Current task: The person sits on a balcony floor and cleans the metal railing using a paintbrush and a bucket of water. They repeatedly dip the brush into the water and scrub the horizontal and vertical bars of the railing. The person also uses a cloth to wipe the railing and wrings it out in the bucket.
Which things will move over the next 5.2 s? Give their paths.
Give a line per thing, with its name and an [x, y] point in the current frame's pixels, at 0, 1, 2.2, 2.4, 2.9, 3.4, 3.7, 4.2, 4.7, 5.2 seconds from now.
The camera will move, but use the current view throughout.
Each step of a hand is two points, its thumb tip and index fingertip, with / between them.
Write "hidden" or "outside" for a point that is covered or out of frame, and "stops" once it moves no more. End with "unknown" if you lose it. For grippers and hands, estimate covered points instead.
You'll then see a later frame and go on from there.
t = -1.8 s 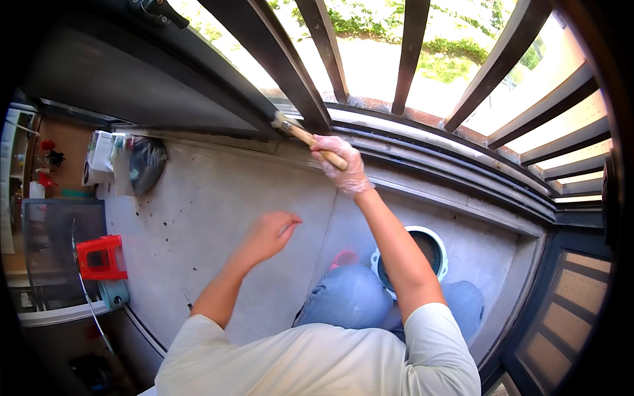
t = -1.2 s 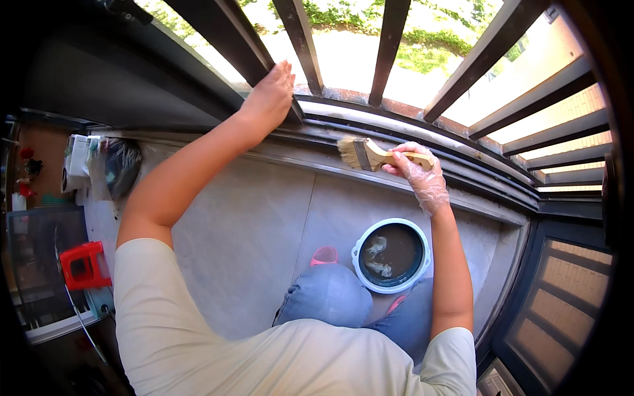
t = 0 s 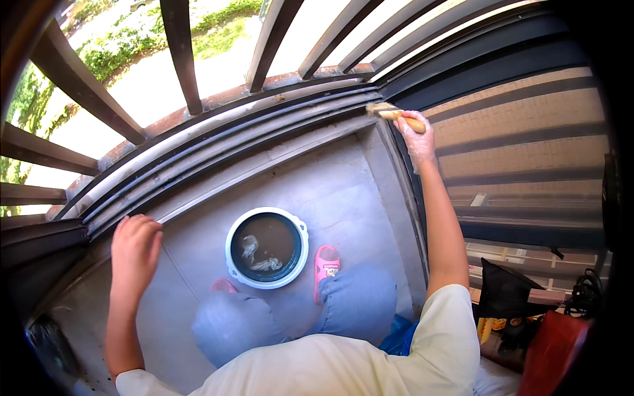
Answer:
wooden-handled paintbrush: [397, 116] [361, 85] [375, 89] [342, 93] [367, 79] [373, 83] [378, 94] [376, 95] [315, 106] [319, 108]
left hand: [154, 236]/[152, 229] [231, 263]/[228, 249] [232, 270]/[229, 256] [235, 269]/[230, 254] [232, 269]/[227, 255] [231, 270]/[226, 255] [232, 270]/[228, 254] [232, 269]/[227, 254] [237, 269]/[233, 254] [236, 269]/[232, 254]
right hand: [395, 118]/[397, 115] [362, 82]/[366, 81] [365, 91]/[371, 87] [346, 89]/[348, 88] [365, 74]/[367, 74] [369, 80]/[373, 78] [374, 92]/[377, 91] [368, 92]/[371, 91] [316, 98]/[320, 95] [311, 106]/[318, 106]

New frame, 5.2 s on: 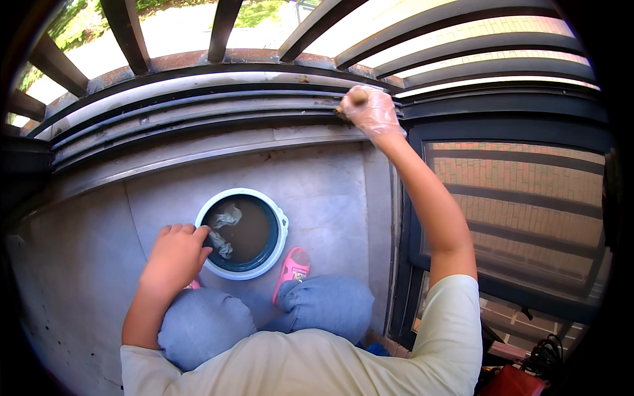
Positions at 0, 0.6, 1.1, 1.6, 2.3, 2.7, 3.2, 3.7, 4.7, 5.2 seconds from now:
wooden-handled paintbrush: [350, 103] [261, 80] [280, 40] [299, 37] [398, 104] [326, 99] [249, 98] [282, 96] [295, 86] [237, 106]
left hand: [206, 251]/[205, 232] [216, 261]/[215, 241] [213, 263]/[211, 244] [212, 264]/[209, 245] [205, 261]/[203, 241] [216, 259]/[216, 240] [216, 262]/[216, 245] [215, 260]/[214, 243] [201, 257]/[200, 238] [208, 257]/[206, 240]
right hand: [343, 98]/[349, 101] [255, 54]/[270, 65] [263, 43]/[267, 38] [317, 28]/[318, 30] [397, 100]/[401, 101] [317, 94]/[323, 98] [244, 90]/[254, 94] [264, 96]/[273, 100] [304, 78]/[308, 78] [239, 105]/[246, 101]

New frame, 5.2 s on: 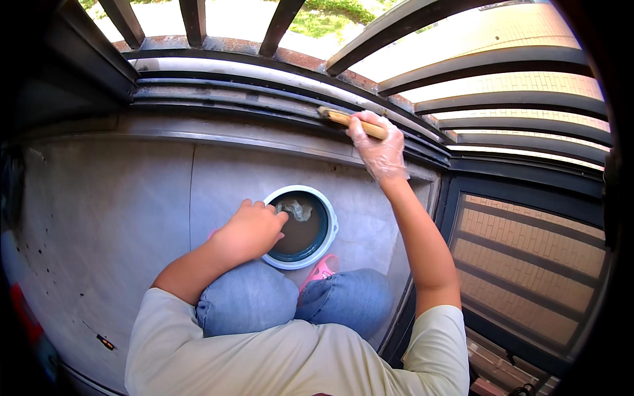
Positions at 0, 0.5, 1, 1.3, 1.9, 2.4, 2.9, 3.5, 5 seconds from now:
wooden-handled paintbrush: [350, 121] [376, 124] [275, 95] [275, 93] [177, 72] [207, 71] [165, 65] [143, 66] [142, 78]
left hand: [277, 236]/[278, 221] [277, 237]/[277, 223] [284, 244]/[283, 230] [279, 242]/[278, 227] [240, 237]/[240, 224] [234, 235]/[235, 222] [229, 238]/[228, 226] [209, 231]/[207, 218] [216, 240]/[214, 227]
right hand: [353, 121]/[356, 119] [373, 118]/[377, 117] [273, 89]/[280, 91] [272, 94]/[281, 88] [186, 65]/[187, 62] [216, 60]/[217, 58] [168, 61]/[170, 58] [136, 67]/[147, 59] [142, 84]/[143, 78]

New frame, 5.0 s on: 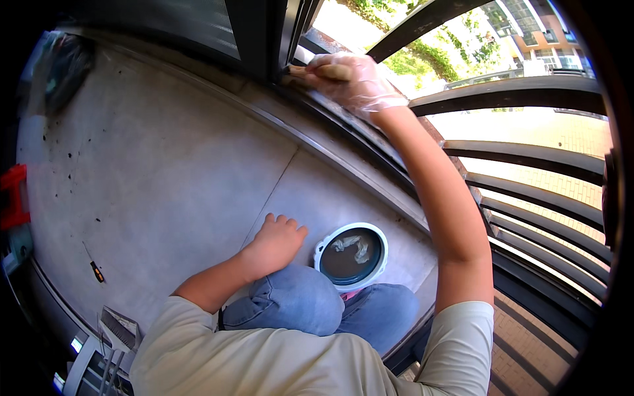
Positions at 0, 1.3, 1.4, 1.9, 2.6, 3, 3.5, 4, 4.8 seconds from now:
wooden-handled paintbrush: [313, 73] [399, 125] [361, 103] [430, 154] [320, 89] [376, 131] [399, 157] [314, 92] [326, 115]
left hand: [297, 245]/[299, 234] [299, 248]/[305, 236] [299, 248]/[305, 236] [296, 248]/[302, 236] [291, 233]/[295, 221] [279, 240]/[283, 227] [280, 238]/[285, 227] [281, 243]/[285, 231] [289, 244]/[293, 232]
right hand: [311, 80]/[313, 75] [411, 140]/[411, 133] [364, 112]/[362, 103] [435, 156]/[434, 152] [317, 97]/[316, 88] [377, 133]/[377, 127] [401, 164]/[402, 158] [315, 101]/[315, 94] [332, 127]/[328, 120]

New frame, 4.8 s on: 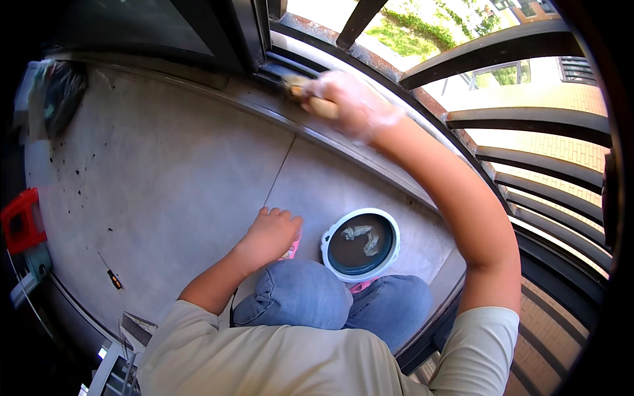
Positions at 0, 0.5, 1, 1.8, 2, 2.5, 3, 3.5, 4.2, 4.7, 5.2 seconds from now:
wooden-handled paintbrush: [309, 97] [281, 90] [446, 181] [466, 176] [410, 129] [395, 85] [328, 61] [439, 134] [479, 177] [484, 171] [416, 133]
left hand: [291, 237]/[295, 224] [294, 238]/[300, 225] [293, 238]/[299, 226] [294, 240]/[299, 228] [304, 239]/[311, 225] [291, 236]/[295, 222] [277, 231]/[280, 218] [281, 233]/[283, 223] [301, 239]/[305, 227] [306, 242]/[310, 229] [315, 241]/[321, 229]
right hand: [316, 109]/[312, 102] [287, 103]/[281, 94] [448, 195]/[449, 188] [463, 184]/[467, 177] [414, 145]/[416, 135] [395, 95]/[395, 86] [330, 68]/[328, 61] [440, 139]/[441, 133] [482, 181]/[481, 176] [483, 174]/[481, 169] [411, 140]/[414, 136]

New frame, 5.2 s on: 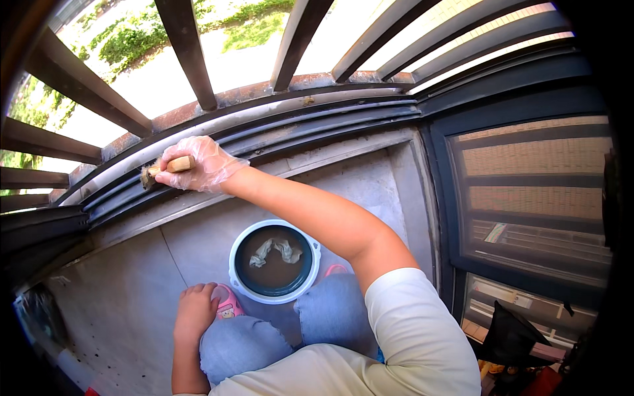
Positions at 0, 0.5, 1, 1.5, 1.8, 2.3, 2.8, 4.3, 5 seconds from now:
wooden-handled paintbrush: [163, 169] [277, 130] [230, 146] [345, 115] [276, 123] [343, 111] [242, 143] [378, 123] [334, 114]
left hand: [217, 300]/[214, 287] [219, 299]/[215, 285] [222, 299]/[220, 285] [223, 300]/[220, 285] [223, 300]/[221, 285] [222, 298]/[220, 284] [224, 298]/[222, 285] [210, 288]/[209, 274] [275, 276]/[277, 262]
right hand: [163, 180]/[166, 171] [279, 130]/[275, 128] [237, 153]/[232, 146] [350, 115]/[346, 111] [284, 125]/[280, 121] [345, 110]/[341, 107] [244, 144]/[240, 142] [382, 123]/[377, 120] [341, 111]/[336, 109]

